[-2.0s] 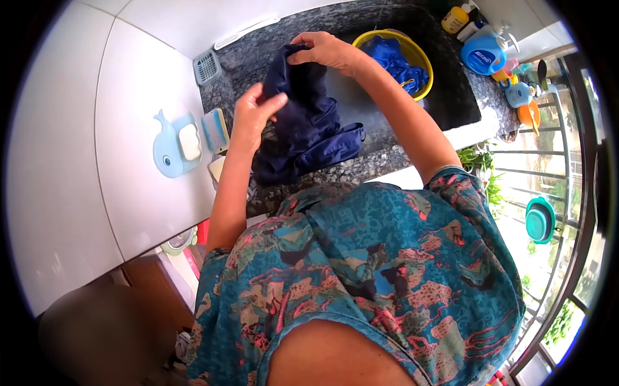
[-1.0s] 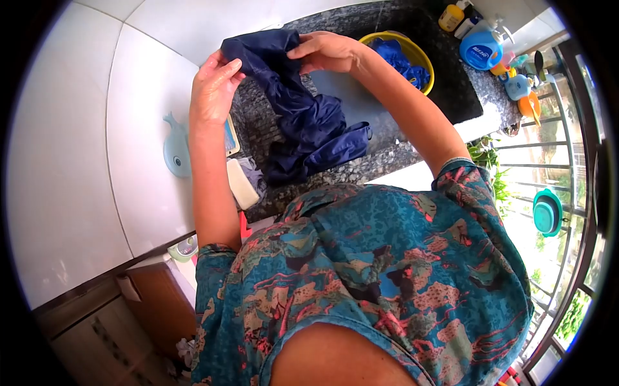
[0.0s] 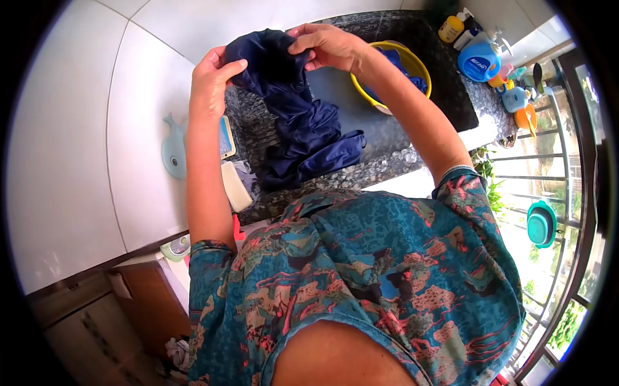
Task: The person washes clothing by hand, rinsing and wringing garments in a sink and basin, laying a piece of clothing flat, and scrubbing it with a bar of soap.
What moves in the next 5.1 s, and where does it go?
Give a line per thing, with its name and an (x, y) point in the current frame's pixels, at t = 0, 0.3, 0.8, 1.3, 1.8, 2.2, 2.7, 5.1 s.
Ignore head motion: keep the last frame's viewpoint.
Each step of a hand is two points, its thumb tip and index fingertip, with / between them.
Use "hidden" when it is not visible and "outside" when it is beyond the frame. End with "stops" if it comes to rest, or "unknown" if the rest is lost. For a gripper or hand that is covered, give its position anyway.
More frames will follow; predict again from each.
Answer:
dark navy garment: (302, 116) (302, 120) (295, 107) (294, 99) (285, 83) (303, 125) (301, 130) hidden
left hand: (241, 60)/(238, 50) (221, 78)/(220, 68) (222, 52)/(219, 35) (211, 60)/(214, 54) (159, 28)/(163, 13) (255, 99)/(252, 94) (281, 118)/(283, 116) unknown
right hand: (289, 48)/(286, 38) (323, 40)/(325, 30) (295, 16)/(284, 5) (309, 6)/(303, 5) outside (322, 84)/(329, 74) (318, 88)/(335, 91) unknown

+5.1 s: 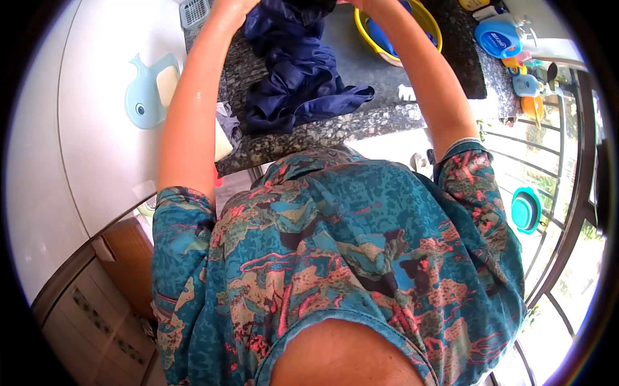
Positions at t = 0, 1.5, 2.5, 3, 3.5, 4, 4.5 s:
dark navy garment: hidden (306, 46) (298, 13) (293, 17) (296, 19) outside (304, 53)

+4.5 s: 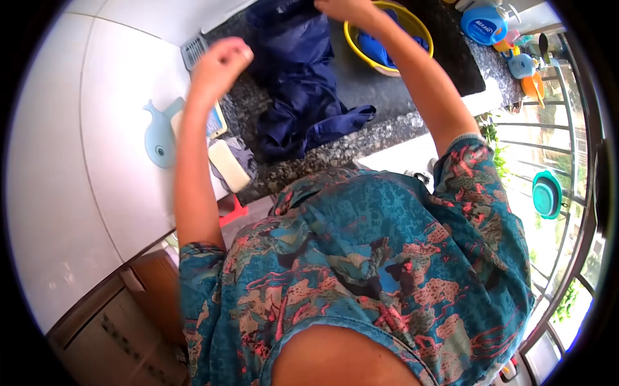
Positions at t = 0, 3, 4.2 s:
dark navy garment: (300, 82) outside (288, 84)

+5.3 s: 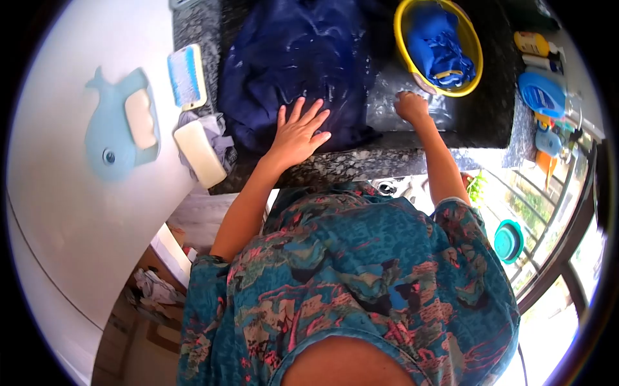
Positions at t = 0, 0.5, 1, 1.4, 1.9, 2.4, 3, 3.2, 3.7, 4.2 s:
dark navy garment: (298, 72) (291, 74) (294, 66) (303, 49) (300, 67) (302, 64) (298, 69) (297, 75) (300, 67) (301, 61)
large cream soap bar: (200, 154) (200, 154) (202, 143) (253, 119) (312, 97) (321, 108) (352, 72) (324, 67) (327, 46) (347, 45)
left hand: (327, 136)/(325, 112) (328, 137)/(327, 109) (330, 136)/(328, 108) (301, 108)/(318, 99) (316, 144)/(315, 132) (308, 142)/(312, 133) (317, 141)/(323, 113) (317, 137)/(324, 115) (319, 144)/(326, 114) (318, 127)/(325, 114)
right hand: (390, 97)/(394, 95) (206, 165)/(224, 141) (196, 167)/(219, 133) (258, 92)/(227, 121) (314, 103)/(301, 74) (328, 118)/(315, 86) (353, 65)/(328, 69) (321, 82)/(319, 56) (317, 48)/(315, 43) (367, 26)/(324, 35)

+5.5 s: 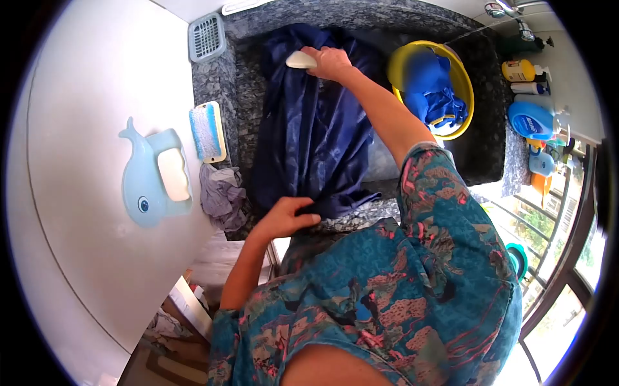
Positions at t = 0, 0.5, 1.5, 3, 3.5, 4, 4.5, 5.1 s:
dark navy garment: (311, 125) (323, 119) (303, 142) (306, 124) (304, 128) (317, 131) (317, 129) (316, 137)
large cream soap bar: (303, 61) (377, 93) (339, 87) (294, 160) (292, 85) (259, 35) (299, 66) (340, 40)
left hand: (316, 218)/(311, 201) (327, 147)/(310, 134) (257, 158)/(256, 134) (295, 212)/(302, 190) (299, 215)/(303, 195) (301, 185)/(300, 163) (303, 181)/(294, 161) (290, 152)/(289, 145)
right hand: (305, 72)/(304, 52) (362, 95)/(366, 82) (338, 102)/(346, 88) (295, 174)/(287, 142) (305, 88)/(299, 75) (275, 45)/(271, 29) (309, 77)/(314, 63) (320, 36)/(323, 33)

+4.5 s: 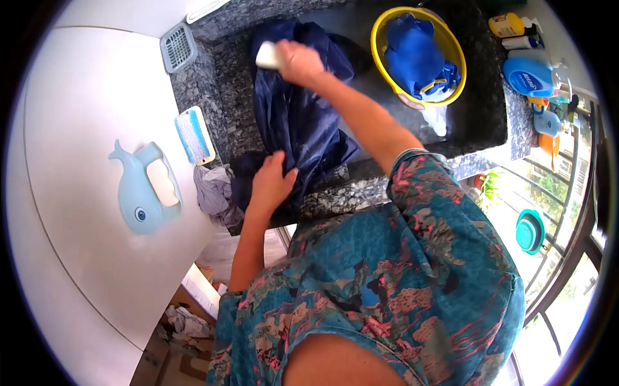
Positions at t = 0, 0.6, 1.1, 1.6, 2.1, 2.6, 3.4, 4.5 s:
dark navy garment: (298, 114) (297, 123) (291, 132) (299, 109) (281, 119) (273, 101) (278, 115) (280, 123)
large cream soap bar: (272, 56) (303, 22) (261, 90) (344, 116) (317, 82) (313, 121) (267, 72) (319, 95)
left hand: (292, 168)/(280, 149) (272, 141)/(272, 134) (248, 164)/(251, 150) (307, 124)/(283, 105) (230, 66)/(233, 40) (250, 135)/(239, 122) (288, 165)/(272, 159) (283, 158)/(290, 156)
right hand: (285, 64)/(287, 50) (281, 23)/(285, 19) (256, 107)/(262, 77) (327, 106)/(326, 103) (308, 53)/(296, 65) (306, 127)/(303, 117) (271, 85)/(278, 67) (309, 112)/(316, 86)

